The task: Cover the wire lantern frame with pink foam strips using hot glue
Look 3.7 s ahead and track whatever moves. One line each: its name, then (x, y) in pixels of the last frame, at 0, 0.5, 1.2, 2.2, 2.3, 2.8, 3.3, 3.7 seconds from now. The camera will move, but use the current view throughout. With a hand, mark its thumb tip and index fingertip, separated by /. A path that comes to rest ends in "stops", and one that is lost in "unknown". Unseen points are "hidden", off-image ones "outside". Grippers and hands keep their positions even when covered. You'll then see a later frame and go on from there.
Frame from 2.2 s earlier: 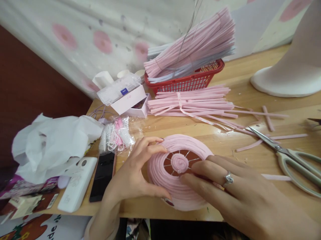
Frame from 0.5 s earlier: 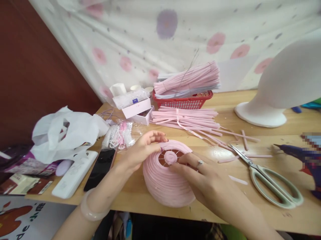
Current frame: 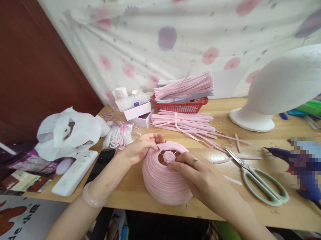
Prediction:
left hand: (157, 150)/(162, 139) (160, 148)/(162, 137) (160, 150)/(165, 137) (160, 151)/(166, 139) (160, 151)/(166, 138) (166, 143)/(164, 137) (163, 143)/(160, 139) (139, 163)/(138, 159)

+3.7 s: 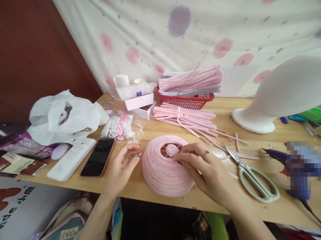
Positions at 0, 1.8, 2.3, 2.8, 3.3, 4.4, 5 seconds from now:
pink wrapped wire lantern: (169, 165) (167, 159) stops
blue hot glue gun: (294, 163) hidden (243, 177) (239, 173) (244, 166) (233, 162) (230, 161)
pink foam strip: hidden (186, 196) (181, 191) (181, 190) (180, 190) (180, 191) (182, 193)
left hand: (140, 154)/(138, 150) (177, 187)/(183, 184) (173, 180)/(181, 181) (172, 177)/(181, 181) (171, 175)/(181, 180) (172, 176)/(181, 179) (173, 178)/(181, 180)

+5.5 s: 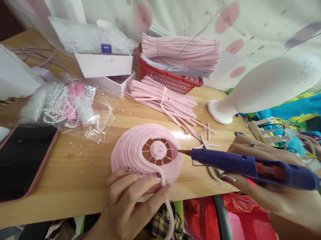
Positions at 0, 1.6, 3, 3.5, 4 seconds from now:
pink wrapped wire lantern: (147, 156) (154, 179) (147, 160) (147, 156) (148, 151)
pink foam strip: (169, 207) (202, 223) (206, 124) (204, 127) (199, 123)
left hand: (152, 183)/(165, 186) (159, 186)/(124, 183) (147, 174)/(122, 150) (141, 176)/(130, 149) (145, 170)/(143, 154)

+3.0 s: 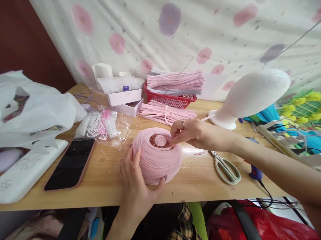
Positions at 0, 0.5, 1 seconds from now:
pink wrapped wire lantern: (156, 156) (156, 152) (156, 149)
left hand: (158, 172)/(139, 148) (153, 173)/(144, 145) (156, 165)/(153, 151)
right hand: (179, 136)/(168, 147) (176, 139)/(169, 151) (174, 141)/(169, 146)

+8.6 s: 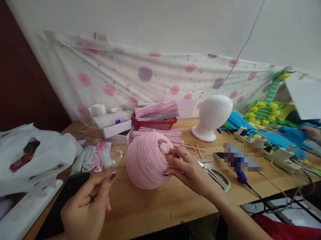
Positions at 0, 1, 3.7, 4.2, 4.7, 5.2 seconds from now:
pink wrapped wire lantern: (149, 160) (147, 173) (137, 164) (142, 168) stops
blue hot glue gun: (235, 162) (235, 162) hidden hidden hidden (175, 167)
pink foam strip: hidden hidden (146, 179) (152, 189) (160, 186) (157, 188)
right hand: (167, 169)/(165, 166) (169, 169)/(155, 174) unknown

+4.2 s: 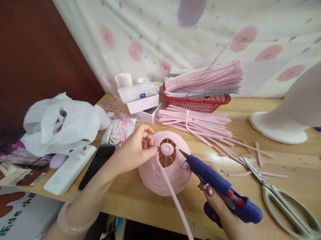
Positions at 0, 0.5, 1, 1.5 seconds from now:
pink foam strip: (176, 199) (187, 200) (183, 200) (184, 203)
left hand: (155, 149)/(153, 136) (155, 149)/(152, 136) (155, 148)/(151, 138) (147, 169)/(156, 149)

